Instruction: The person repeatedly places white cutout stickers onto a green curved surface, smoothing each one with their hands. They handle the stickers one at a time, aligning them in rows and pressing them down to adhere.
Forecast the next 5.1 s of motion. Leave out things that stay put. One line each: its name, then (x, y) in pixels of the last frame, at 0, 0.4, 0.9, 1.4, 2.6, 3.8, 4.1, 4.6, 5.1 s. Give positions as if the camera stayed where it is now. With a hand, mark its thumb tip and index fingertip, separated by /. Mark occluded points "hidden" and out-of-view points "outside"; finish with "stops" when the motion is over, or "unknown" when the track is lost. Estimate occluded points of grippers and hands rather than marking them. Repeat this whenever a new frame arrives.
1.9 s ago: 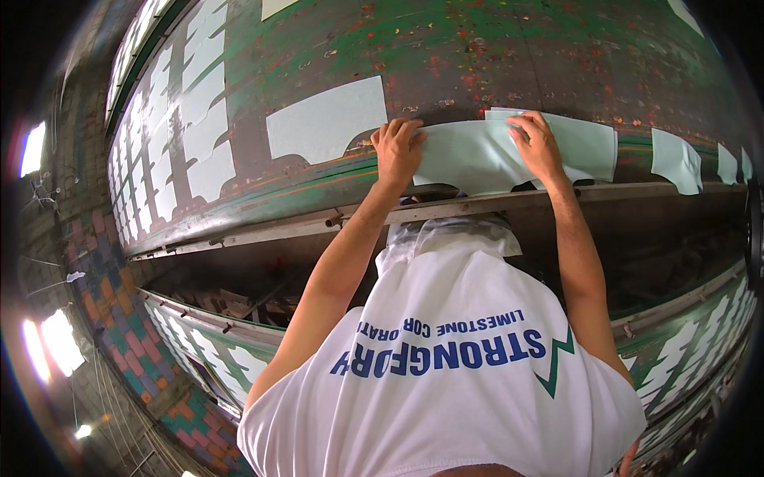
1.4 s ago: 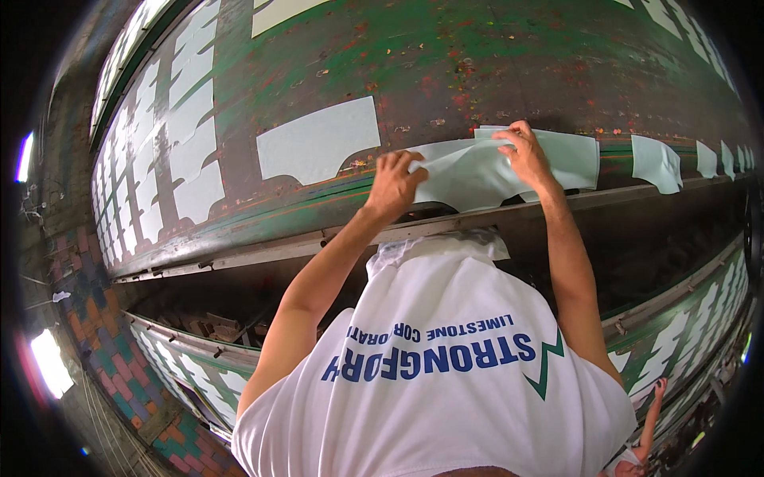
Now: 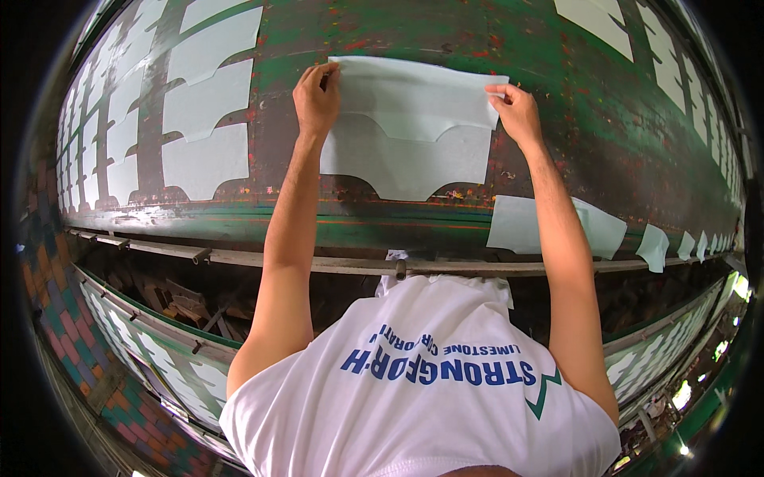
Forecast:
white cutout piece: (415, 95) (413, 77) (428, 77) stops
white cutout piece: (518, 224) (518, 224) (518, 224) (518, 224) (535, 231) (412, 20) (417, 19) (430, 19) (427, 14)
left hand: (338, 71)/(335, 64) (335, 63)/(334, 52) (428, 70)/(406, 38) (498, 124)/(494, 86) (534, 211)/(528, 204) (334, 15)/(323, 9) (387, 5)/outside (436, 18)/outside (429, 47)/(396, 32)
right hand: (490, 97)/(488, 88) (486, 89)/(486, 68) (520, 127)/(522, 109) (577, 191)/(578, 176) (548, 203)/(544, 193) (475, 25)/(473, 10) (478, 29)/(481, 10) (568, 136)/(570, 120) (615, 221)/(622, 209)

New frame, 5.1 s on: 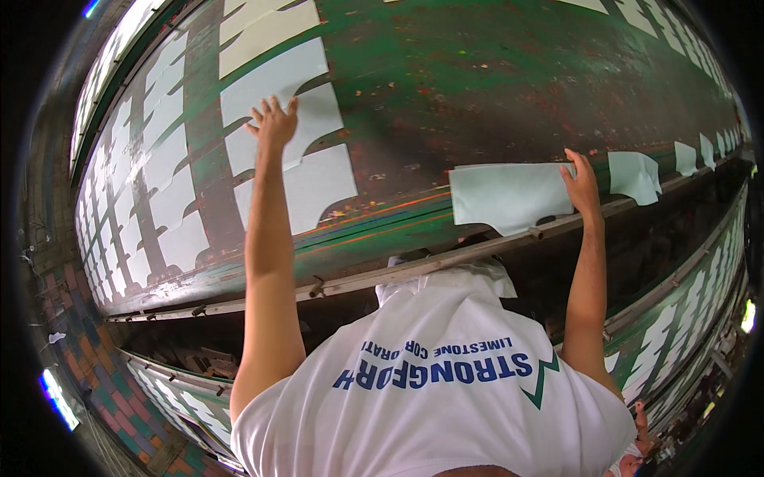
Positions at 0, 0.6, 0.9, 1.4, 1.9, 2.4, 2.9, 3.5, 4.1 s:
white cutout piece: (511, 194) (508, 196) (511, 196) (518, 194) (588, 178) (615, 166) (613, 166) (570, 168) (505, 136)
left hand: (297, 101)/(274, 100) (454, 188)/(448, 180) (459, 182)/(452, 169) (460, 176)/(457, 172) (531, 163)/(531, 160) (566, 145)/(573, 137) (565, 162)/(569, 153) (520, 163)/(527, 155) (440, 138)/(432, 124)
right hand: (561, 168)/(565, 151) (555, 185)/(557, 179) (558, 172)/(564, 160) (573, 172)/(574, 165) (631, 158)/(627, 151) (641, 149)/(636, 141) (639, 149)/(638, 147) (601, 137)/(598, 133) (554, 127)/(548, 106)

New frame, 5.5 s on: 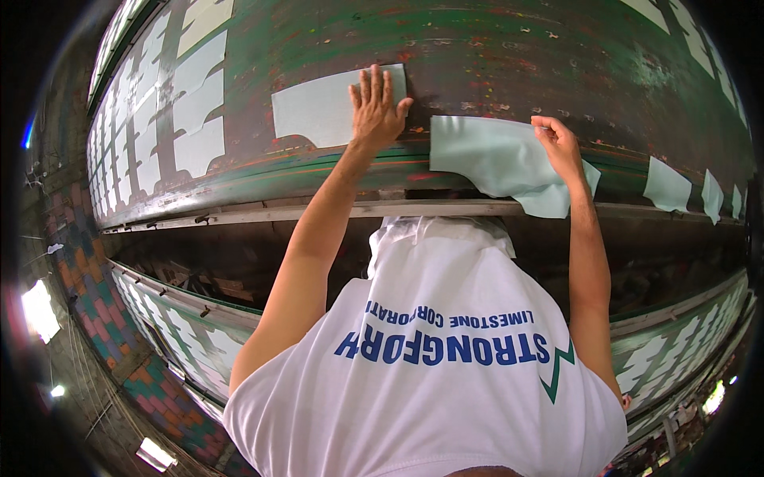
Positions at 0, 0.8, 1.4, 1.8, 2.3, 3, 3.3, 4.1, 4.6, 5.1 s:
white cutout piece: (492, 155) (506, 157) (472, 145) (420, 108) (335, 55) (335, 47) (344, 46) (333, 47) stops
white cutout piece: hidden hidden (518, 166) (518, 166) (518, 166) (518, 166) (518, 166) (518, 166) (484, 160) (493, 149)
left hand: (409, 102)/(386, 73) (457, 119)/(452, 117) (450, 163)/(466, 133) (359, 132)/(364, 123) (285, 55)/(282, 57) (296, 51)/(285, 40) (347, 46)/(323, 28) (408, 86)/(393, 57) (425, 126)/(423, 121) (410, 122)/(419, 122)
right hand: (535, 129)/(532, 119) (540, 148)/(536, 137) (454, 155)/(446, 136) (502, 61)/(492, 52) (415, 41)/(412, 24) (406, 34)/(406, 12) (431, 48)/(433, 26) (559, 126)/(559, 115) (557, 151)/(565, 144) (573, 130)/(572, 130)

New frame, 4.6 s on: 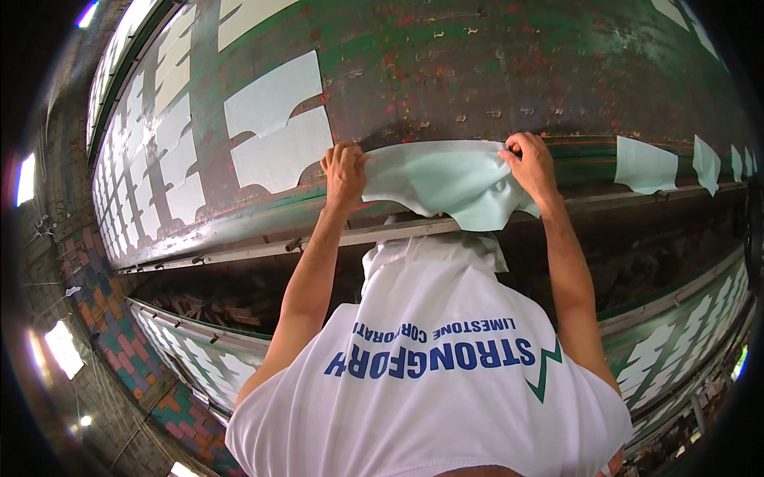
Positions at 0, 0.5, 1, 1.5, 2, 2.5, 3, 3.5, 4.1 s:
white cutout piece: (432, 175) (431, 165) (297, 87) (271, 58) (273, 53) (266, 51) stops
white cutout piece: (489, 211) (489, 211) (489, 211) (489, 211) (489, 211) (489, 211) (489, 211) (479, 188) (526, 178)
left hand: (362, 156)/(358, 152) (338, 160)/(344, 158) (238, 104)/(234, 96) (230, 73)/(226, 66) (249, 57)/(234, 53) (358, 52)/(345, 17) (353, 155)/(348, 145) (420, 169)/(415, 157) (446, 164)/(437, 154)
right hand: (502, 153)/(510, 144) (510, 129)/(511, 129) (371, 50)/(363, 44) (318, 33)/(323, 16) (315, 33)/(320, 12) (321, 58)/(317, 37) (510, 152)/(512, 134) (541, 186)/(548, 176) (560, 159)/(559, 164)

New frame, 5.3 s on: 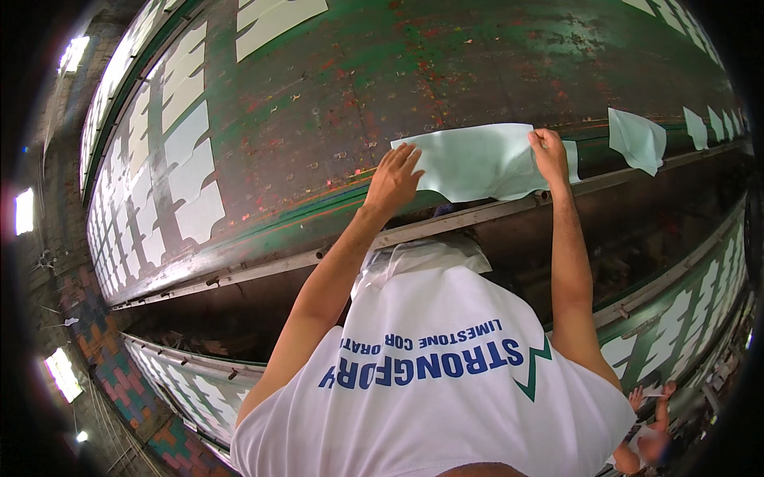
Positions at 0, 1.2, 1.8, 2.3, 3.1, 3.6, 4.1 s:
white cutout piece: (472, 161) (361, 192) (307, 163) (302, 162) (297, 163) (316, 157) (306, 157)
white cutout piece: hidden (438, 159) (438, 159) (438, 159) (438, 159) (438, 159) (469, 160)
left hand: (420, 171)/(415, 149) (339, 177)/(340, 173) (264, 160)/(262, 156) (263, 158)/(257, 150) (368, 150)/(350, 123) (294, 157)/(268, 155) (412, 152)/(405, 137)
right hand: (530, 132)/(533, 133) (392, 166)/(382, 173) (379, 132)/(373, 118) (377, 132)/(371, 116) (410, 114)/(411, 105) (442, 121)/(440, 117) (512, 130)/(508, 123)

